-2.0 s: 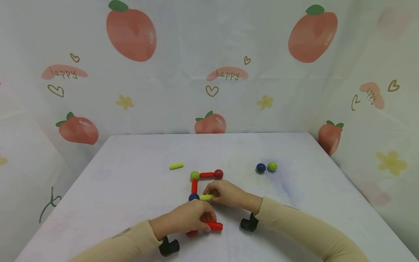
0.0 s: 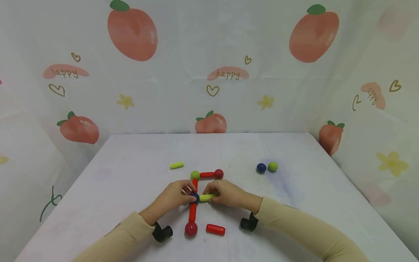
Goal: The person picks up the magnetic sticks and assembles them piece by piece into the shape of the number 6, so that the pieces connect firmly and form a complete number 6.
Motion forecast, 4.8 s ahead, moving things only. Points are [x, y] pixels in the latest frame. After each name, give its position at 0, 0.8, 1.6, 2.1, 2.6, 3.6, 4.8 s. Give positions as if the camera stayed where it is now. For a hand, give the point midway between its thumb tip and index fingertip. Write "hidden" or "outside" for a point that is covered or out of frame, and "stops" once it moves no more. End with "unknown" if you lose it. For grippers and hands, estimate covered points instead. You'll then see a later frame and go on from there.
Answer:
right hand: [204, 200] [203, 198] [211, 220] [210, 233] [205, 230] [202, 231] [207, 217]

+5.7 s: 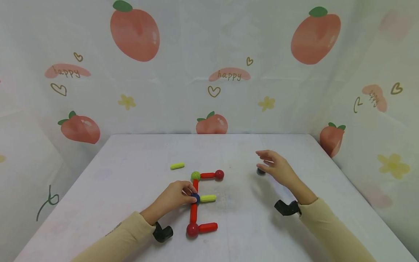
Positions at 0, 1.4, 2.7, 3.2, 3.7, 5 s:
blue magnetic ball: [261, 170] [257, 172] [243, 177] [234, 181] [227, 188] [221, 196]
right hand: [255, 160] [254, 172] [240, 177] [231, 183] [224, 189] [218, 197]

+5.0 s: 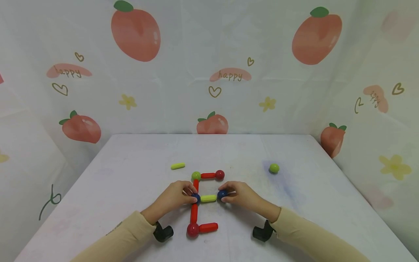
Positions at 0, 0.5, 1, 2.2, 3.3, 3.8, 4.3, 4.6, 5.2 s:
right hand: [218, 198] [218, 197] [217, 198] [217, 199] [215, 190] [196, 165] [179, 156] [178, 161] [175, 170]

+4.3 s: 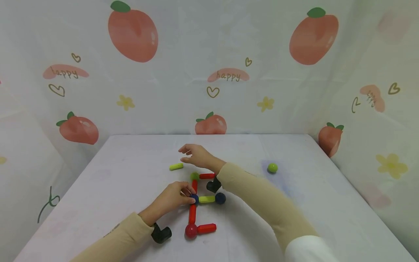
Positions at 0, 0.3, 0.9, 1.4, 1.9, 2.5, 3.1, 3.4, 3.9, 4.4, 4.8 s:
yellow-green magnetic stick: [176, 167] [176, 167] [177, 167] [180, 171] [187, 164] [201, 167] [211, 176] [214, 187] [219, 206] [222, 213] [223, 215]
right hand: [177, 157] [177, 162] [173, 170] [177, 172] [183, 166] [198, 167] [206, 175] [209, 185] [215, 203] [219, 210] [222, 211]

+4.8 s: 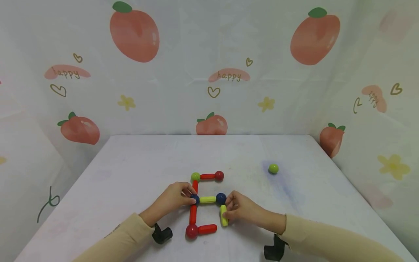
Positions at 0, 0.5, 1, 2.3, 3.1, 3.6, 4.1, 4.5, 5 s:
left hand: [193, 201] [193, 201] [193, 201] [193, 201] [193, 201] [193, 201] [197, 206] [202, 233] [201, 235]

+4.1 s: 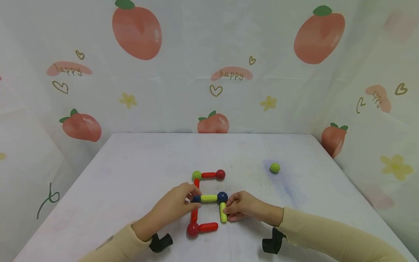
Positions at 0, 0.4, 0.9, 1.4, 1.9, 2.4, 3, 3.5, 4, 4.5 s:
left hand: [198, 205] [203, 231] stops
right hand: [222, 211] [222, 211] [222, 211] [222, 211] [222, 211] [232, 197] [264, 150] [270, 162] [271, 169] [270, 169]

